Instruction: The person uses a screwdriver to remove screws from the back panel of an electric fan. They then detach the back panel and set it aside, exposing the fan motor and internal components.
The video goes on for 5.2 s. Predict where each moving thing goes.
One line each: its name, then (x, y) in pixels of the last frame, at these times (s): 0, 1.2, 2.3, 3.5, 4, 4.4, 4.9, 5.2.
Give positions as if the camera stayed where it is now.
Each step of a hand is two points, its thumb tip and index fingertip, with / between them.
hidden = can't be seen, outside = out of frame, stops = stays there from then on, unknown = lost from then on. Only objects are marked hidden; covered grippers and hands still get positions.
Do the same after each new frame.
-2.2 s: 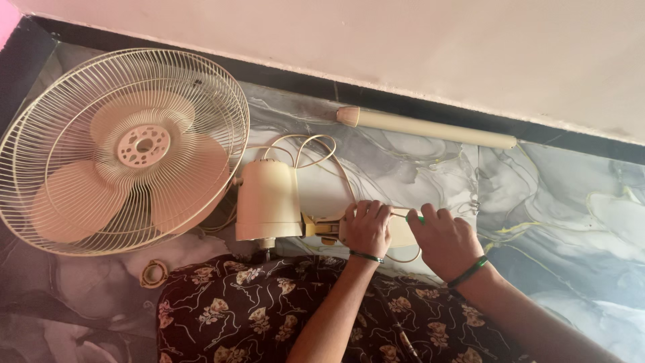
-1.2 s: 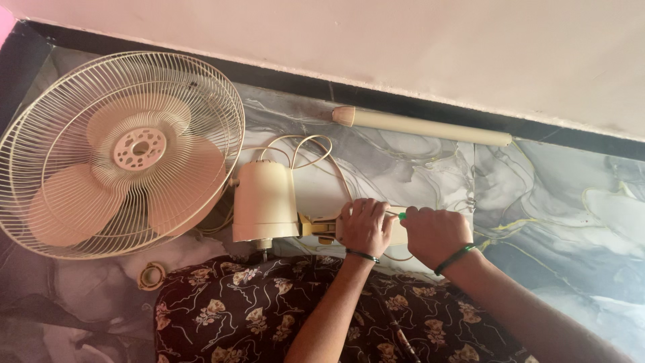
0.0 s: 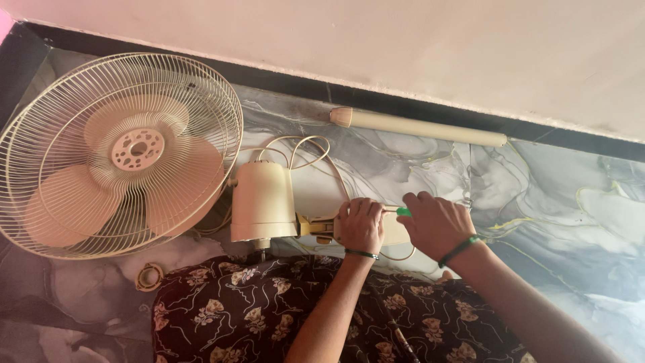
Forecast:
green-handled screwdriver: (405, 212) (404, 212) (408, 215) (407, 218) (405, 218) (409, 222) (403, 214) (407, 231)
right hand: (401, 219)/(410, 207) (404, 216)/(414, 219) (409, 211)/(414, 226) (417, 230)/(407, 211) (408, 214)/(410, 220) (409, 224)/(410, 213) (409, 217)/(413, 221) (413, 228)/(399, 238)

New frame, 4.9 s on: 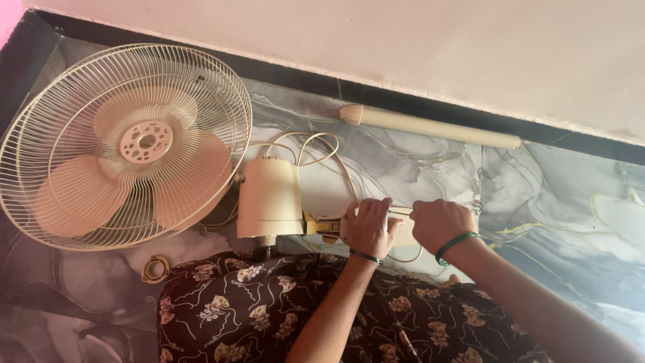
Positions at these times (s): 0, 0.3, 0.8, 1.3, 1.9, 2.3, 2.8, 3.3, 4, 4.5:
green-handled screwdriver: (413, 215) (417, 232) (410, 224) (411, 216) (412, 240) (417, 224) (411, 216) (411, 217) (410, 237) (407, 222)
left hand: (402, 221)/(389, 200) (398, 217)/(390, 198) (396, 215)/(394, 204) (401, 217)/(392, 198) (391, 213)/(394, 213) (394, 216)/(394, 208) (394, 243)/(374, 207) (393, 243)/(375, 210) (392, 241)/(376, 205) (395, 242)/(377, 204)
right hand: (419, 218)/(423, 222) (423, 229)/(408, 238) (413, 234)/(409, 223) (414, 215)/(413, 220) (410, 228)/(397, 233) (417, 232)/(414, 219) (422, 230)/(413, 221) (415, 224)/(416, 226) (402, 225)/(404, 219) (415, 237)/(410, 223)

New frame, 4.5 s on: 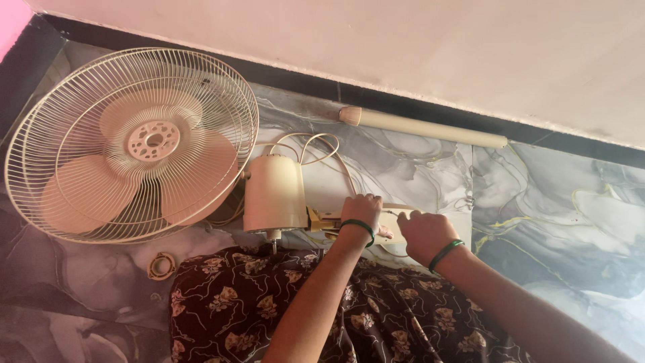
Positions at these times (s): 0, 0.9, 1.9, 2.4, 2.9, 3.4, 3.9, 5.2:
green-handled screwdriver: (405, 221) (407, 240) (415, 234) (413, 246) (415, 226) (406, 221) (402, 236) (412, 225)
right hand: (413, 234)/(408, 222) (404, 231)/(392, 228) (410, 226)/(403, 222) (407, 237)/(401, 229) (418, 235)/(408, 222) (409, 232)/(408, 225) (401, 230)/(391, 228) (415, 234)/(407, 222)

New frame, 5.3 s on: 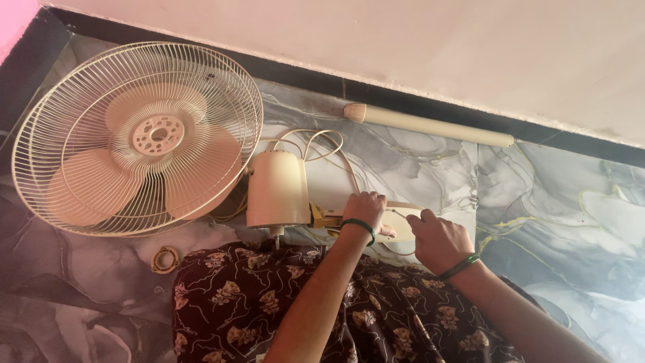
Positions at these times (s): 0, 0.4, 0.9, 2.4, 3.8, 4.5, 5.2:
green-handled screwdriver: (413, 222) (414, 222) (408, 216) (406, 219) (507, 220) (480, 209) (478, 204)
left hand: (395, 240)/(378, 204) (396, 239)/(378, 205) (388, 245)/(378, 204) (389, 246)/(377, 204) (389, 238)/(371, 201) (402, 232)/(389, 191) (387, 228)/(384, 221)
right hand: (418, 230)/(410, 219) (423, 234)/(412, 220) (413, 232)/(409, 221) (416, 234)/(405, 215) (492, 221)/(492, 216) (470, 210)/(476, 209) (469, 211)/(467, 210)

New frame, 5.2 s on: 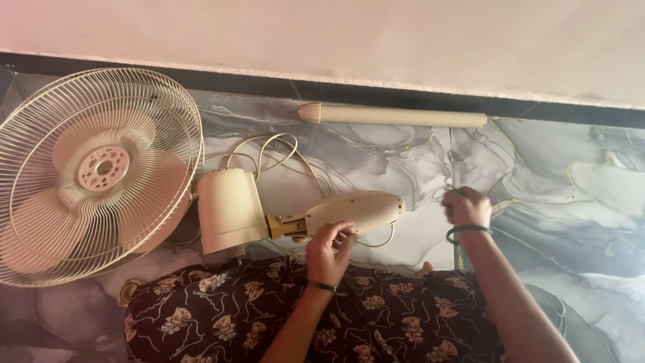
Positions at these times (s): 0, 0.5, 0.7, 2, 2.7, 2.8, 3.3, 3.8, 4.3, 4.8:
green-handled screwdriver: (457, 191) (370, 244) (370, 247) (385, 236) (377, 228) stops
left hand: (354, 229)/(351, 222) (352, 256)/(354, 246) (347, 251)/(355, 246) (351, 243)/(359, 238) (353, 239)/(356, 227) (353, 240)/(356, 229) (352, 237)/(355, 228) (348, 236)/(353, 224) (348, 238)/(354, 231) (351, 236)/(356, 231)
right hand: (448, 198)/(446, 198) (356, 250)/(358, 249) (357, 253)/(359, 252) (368, 243)/(370, 236) (365, 232)/(369, 226) (365, 231)/(369, 226) (364, 235)/(369, 228) (365, 235)/(366, 229) (365, 231)/(367, 226) (368, 236)/(366, 228)

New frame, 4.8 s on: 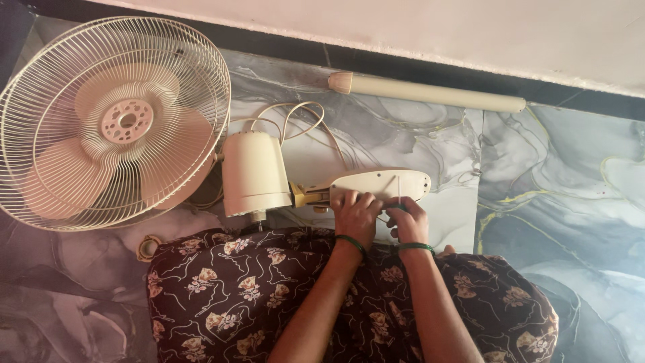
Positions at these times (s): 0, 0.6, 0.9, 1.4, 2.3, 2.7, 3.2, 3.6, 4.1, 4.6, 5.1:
green-handled screwdriver: (400, 205) (405, 227) (404, 225) (402, 222) (426, 217) (418, 223) (410, 222) (409, 222) (405, 223) stops
right hand: (391, 211)/(389, 203) (401, 237)/(397, 218) (400, 235)/(396, 216) (404, 233)/(400, 214) (421, 219)/(418, 210) (415, 228)/(410, 218) (406, 229)/(404, 218) (406, 231)/(403, 219) (402, 228)/(402, 217) (401, 227)/(405, 209) (406, 222)/(413, 223)

